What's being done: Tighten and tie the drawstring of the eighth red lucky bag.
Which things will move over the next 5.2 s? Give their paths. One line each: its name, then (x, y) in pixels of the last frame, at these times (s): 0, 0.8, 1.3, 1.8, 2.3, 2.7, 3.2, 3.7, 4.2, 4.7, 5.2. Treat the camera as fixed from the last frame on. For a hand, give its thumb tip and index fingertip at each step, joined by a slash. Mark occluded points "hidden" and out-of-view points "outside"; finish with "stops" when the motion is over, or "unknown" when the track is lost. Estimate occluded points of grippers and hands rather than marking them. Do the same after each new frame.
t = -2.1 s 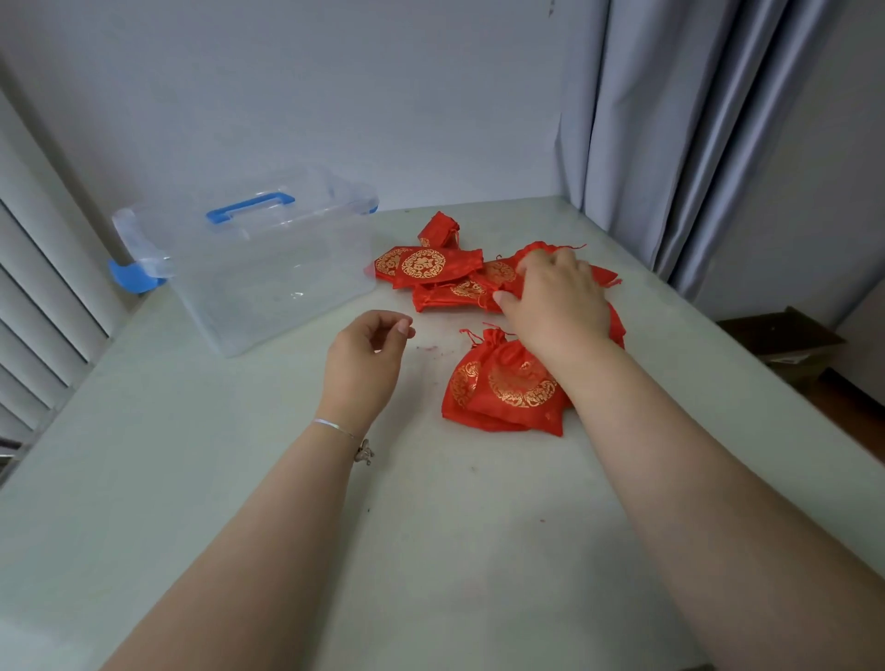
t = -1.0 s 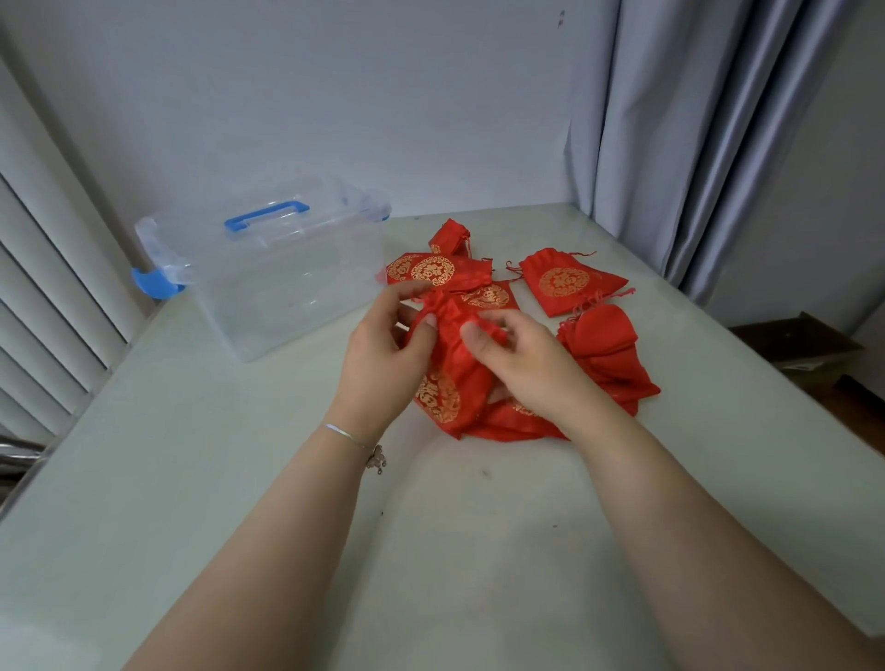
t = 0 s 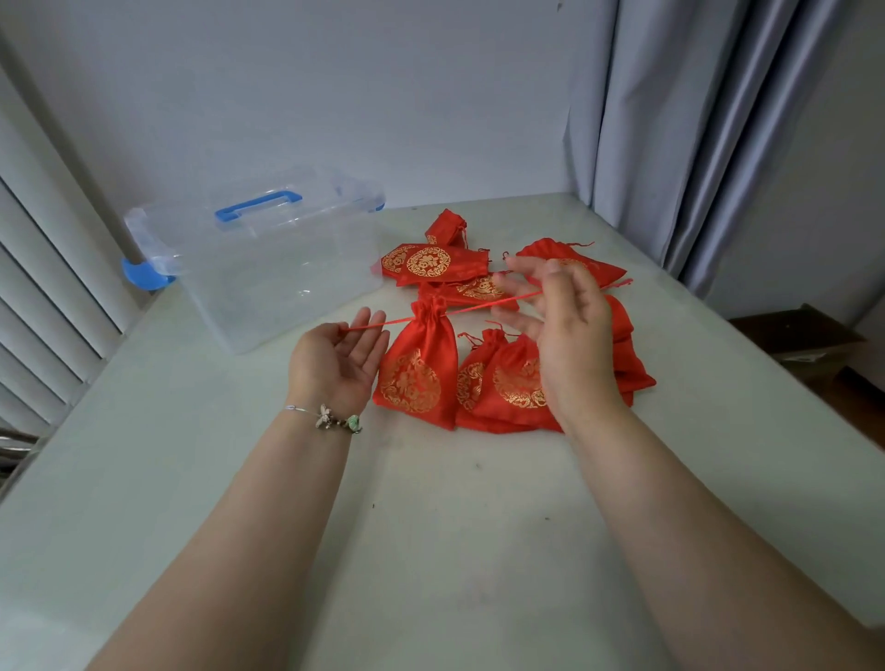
red drawstring bag with gold emblem: (418, 368) (424, 423) (437, 397) (460, 392) (453, 395) (435, 361) (466, 376) (458, 375) (472, 379) stops
left hand: (347, 329)/(354, 319) (383, 270)/(399, 277) (460, 337)/(468, 330) (470, 364)/(473, 357) (476, 379)/(472, 357) (427, 325)/(438, 321) (439, 372)/(453, 364) (433, 365)/(453, 358) (451, 345)/(460, 346) (453, 335)/(467, 332) (443, 325)/(461, 330)
right hand: (547, 261)/(519, 272) (424, 373)/(424, 383) (451, 312)/(455, 316) (478, 292)/(474, 302) (491, 319)/(508, 328) (491, 310)/(491, 327) (479, 323)/(458, 305) (463, 359)/(450, 351) (468, 350)/(446, 339) (473, 340)/(473, 343) (480, 334)/(477, 336)

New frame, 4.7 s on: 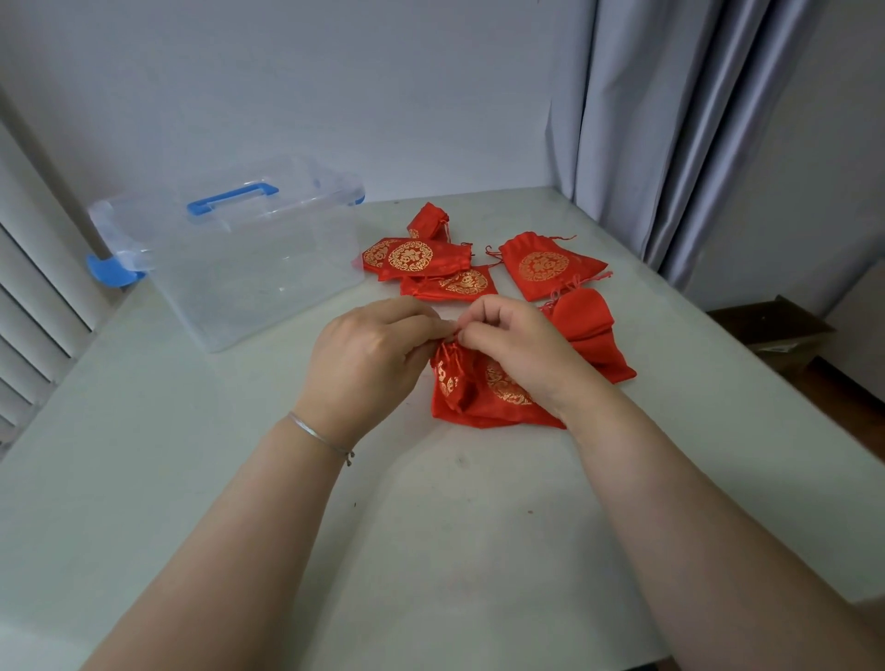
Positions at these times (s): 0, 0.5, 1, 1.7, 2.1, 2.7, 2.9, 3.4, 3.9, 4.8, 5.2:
red drawstring bag with gold emblem: (452, 374) (452, 369) (433, 378) (424, 390) (429, 397) (427, 372) (429, 371) (436, 381) (443, 378) (454, 389) (445, 383)
left hand: (434, 329)/(449, 327) (423, 320)/(442, 325) (439, 319)/(447, 324) (411, 345)/(417, 367) (425, 374)/(423, 373) (418, 347)/(420, 343) (418, 354)/(418, 347) (414, 355)/(427, 345) (410, 352)/(419, 341) (415, 334)/(444, 322) (409, 323)/(427, 320)
right hand: (455, 335)/(454, 337) (461, 328)/(459, 331) (451, 339)/(453, 334) (422, 346)/(421, 347) (425, 351)/(404, 336) (426, 342)/(427, 348) (429, 341)/(429, 346) (437, 341)/(435, 355) (439, 336)/(427, 346) (449, 331)/(456, 338) (443, 337)/(447, 341)

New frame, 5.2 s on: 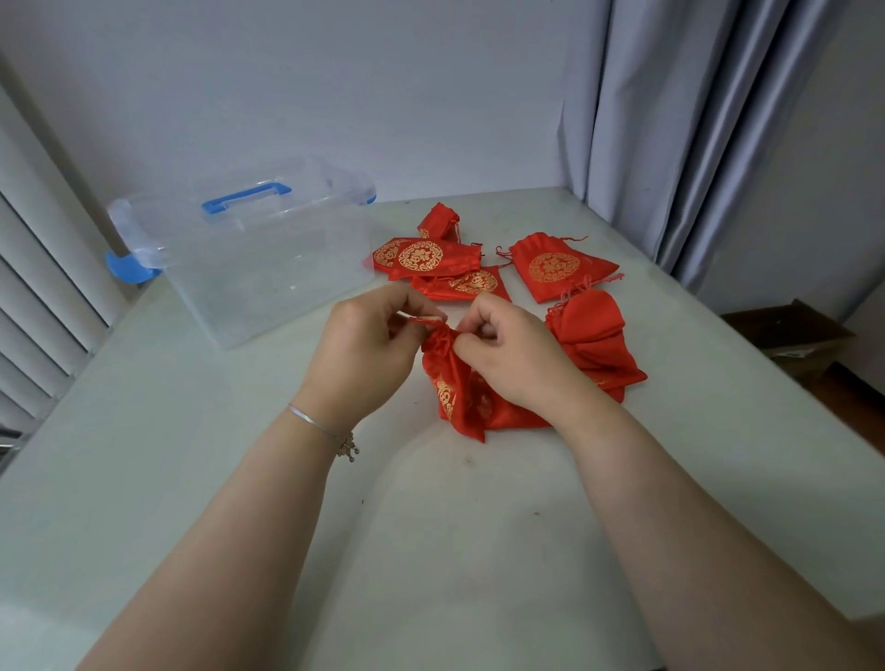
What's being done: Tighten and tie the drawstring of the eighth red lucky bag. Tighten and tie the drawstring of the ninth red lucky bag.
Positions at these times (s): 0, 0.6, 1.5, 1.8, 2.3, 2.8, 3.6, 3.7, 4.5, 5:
red drawstring bag with gold emblem: (454, 383) (486, 379) (491, 400) stops
red drawstring bag with gold emblem: (460, 284) (460, 284) (426, 289) (434, 293) (399, 325) (419, 362) (429, 374) (433, 392) (443, 405) (447, 402)
left hand: (419, 323)/(437, 320) (386, 280)/(399, 297) (376, 295)/(394, 309) (379, 300)/(397, 321) (353, 258)/(369, 303) (379, 275)/(411, 295) (370, 267)/(389, 295) (397, 273)/(410, 308) (445, 332)/(443, 348) (451, 332)/(446, 341)
right hand: (453, 337)/(456, 341) (487, 330)/(514, 301) (455, 292)/(454, 278) (474, 300)/(470, 296) (436, 317)/(423, 316) (474, 279)/(455, 277) (489, 277)/(464, 295) (486, 276)/(460, 294) (431, 332)/(436, 357) (473, 288)/(478, 308)

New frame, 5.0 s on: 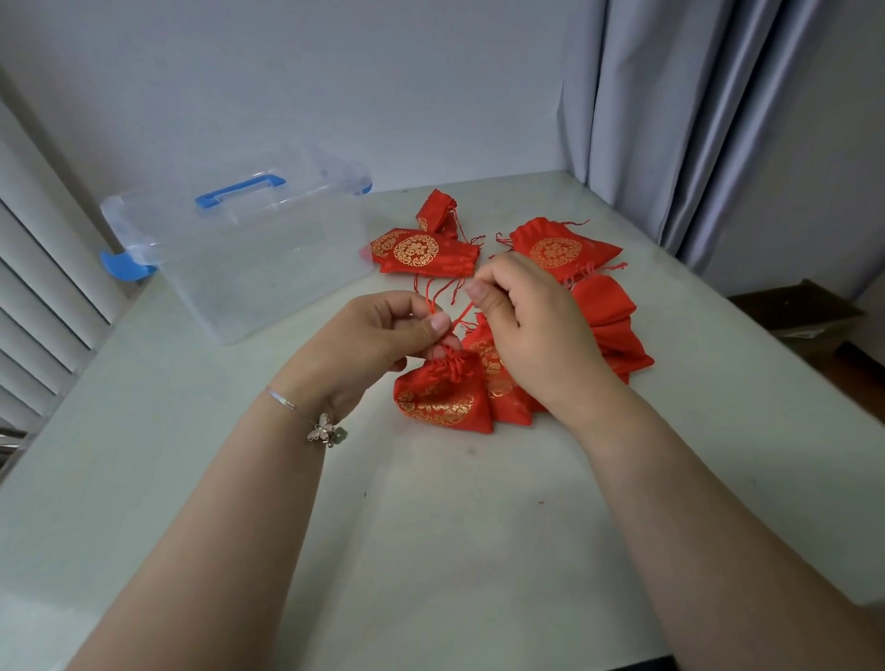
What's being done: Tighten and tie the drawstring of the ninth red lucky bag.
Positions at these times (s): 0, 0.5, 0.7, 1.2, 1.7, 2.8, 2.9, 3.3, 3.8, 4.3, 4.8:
red drawstring bag with gold emblem: (445, 392) (431, 374) (429, 381) (428, 381) (439, 397) (446, 378) (445, 369) (418, 358) (418, 363) (415, 384) (418, 386)
left hand: (448, 320)/(444, 330) (434, 314)/(428, 301) (424, 309)/(420, 297) (426, 323)/(411, 305) (451, 337)/(433, 318) (425, 305)/(451, 305) (423, 295)/(437, 300) (374, 283)/(394, 285) (418, 275)/(426, 294) (425, 314)/(407, 317) (441, 310)/(418, 353)
right hand: (470, 275)/(476, 295) (441, 307)/(464, 296) (423, 335)/(434, 312) (438, 330)/(443, 328) (450, 321)/(445, 334) (453, 313)/(452, 314) (459, 309)/(459, 315) (451, 321)/(454, 328) (447, 307)/(441, 314) (441, 331)/(445, 340) (428, 319)/(439, 331)

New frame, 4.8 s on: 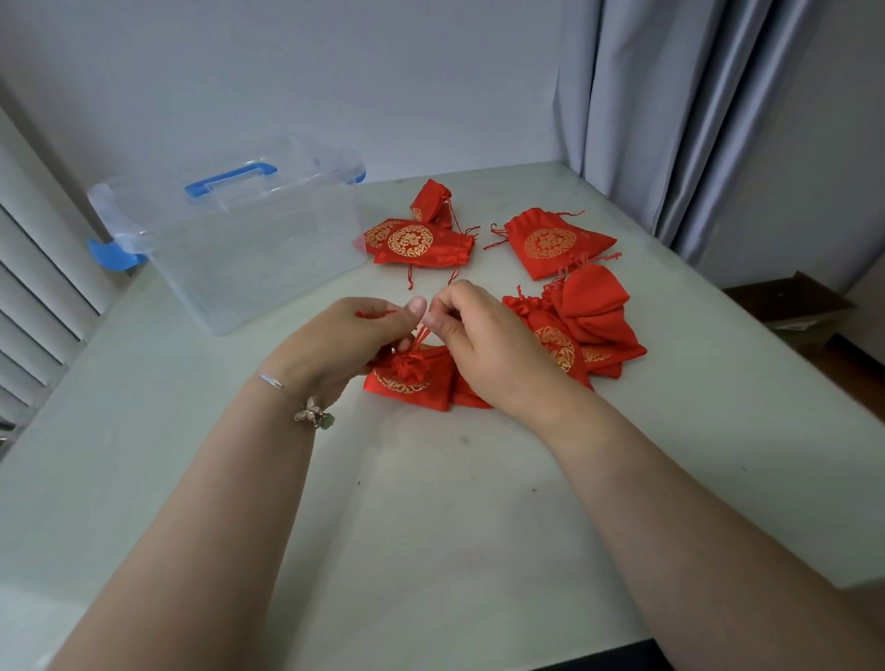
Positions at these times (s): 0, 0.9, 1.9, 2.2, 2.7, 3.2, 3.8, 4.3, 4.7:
red drawstring bag with gold emblem: (411, 375) (426, 387) (415, 366) (418, 361) (417, 371) (422, 364) (437, 356) (444, 361) (440, 354)
left hand: (434, 299)/(412, 341) (447, 356)/(443, 360) (427, 335)/(432, 326) (426, 329)/(428, 316) (427, 337)/(432, 326) (429, 332)/(432, 317) (411, 324)/(428, 317) (426, 309)/(435, 309) (406, 301)/(413, 299)
right hand: (421, 308)/(433, 320) (418, 333)/(420, 332) (469, 278)/(467, 288) (462, 293)/(470, 302) (420, 327)/(426, 324) (448, 297)/(436, 306) (431, 326)/(427, 328) (452, 314)/(445, 313) (459, 321)/(460, 327)

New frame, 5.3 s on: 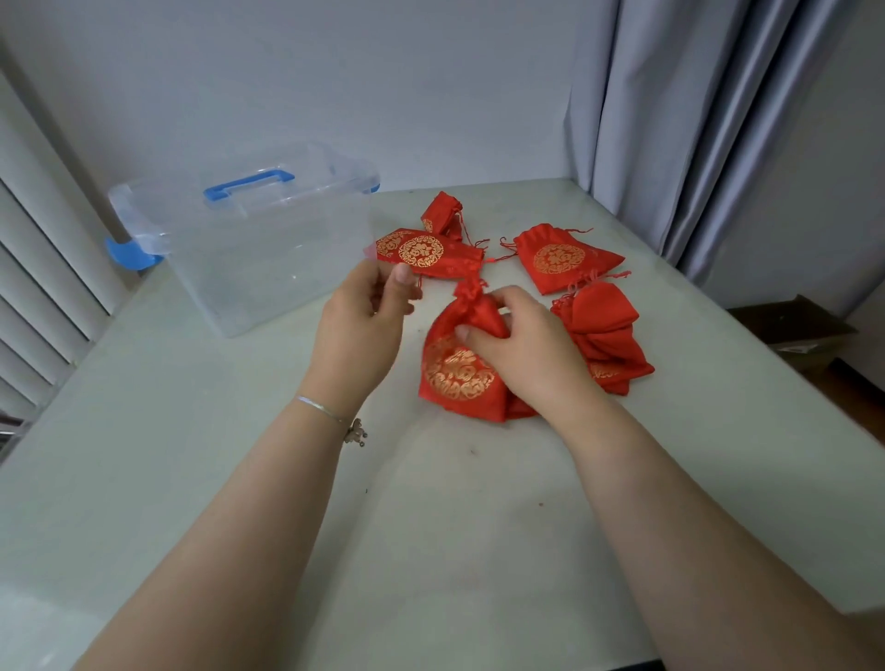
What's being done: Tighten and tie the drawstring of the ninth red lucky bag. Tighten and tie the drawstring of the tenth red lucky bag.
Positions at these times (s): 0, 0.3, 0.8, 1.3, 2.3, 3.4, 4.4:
red drawstring bag with gold emblem: (434, 255) (434, 255) (424, 253) (423, 237) (419, 391) (401, 364) (426, 396)
left hand: (405, 265)/(414, 289) (378, 275)/(389, 300) (367, 276)/(380, 299) (352, 283)/(358, 289) (414, 297)/(428, 325) (328, 249)/(346, 264) (437, 303)/(434, 322)
right hand: (453, 331)/(473, 310) (498, 287)/(520, 261) (452, 239)/(480, 259) (439, 230)/(436, 230) (427, 329)/(426, 318) (471, 315)/(497, 337) (426, 322)/(457, 283)

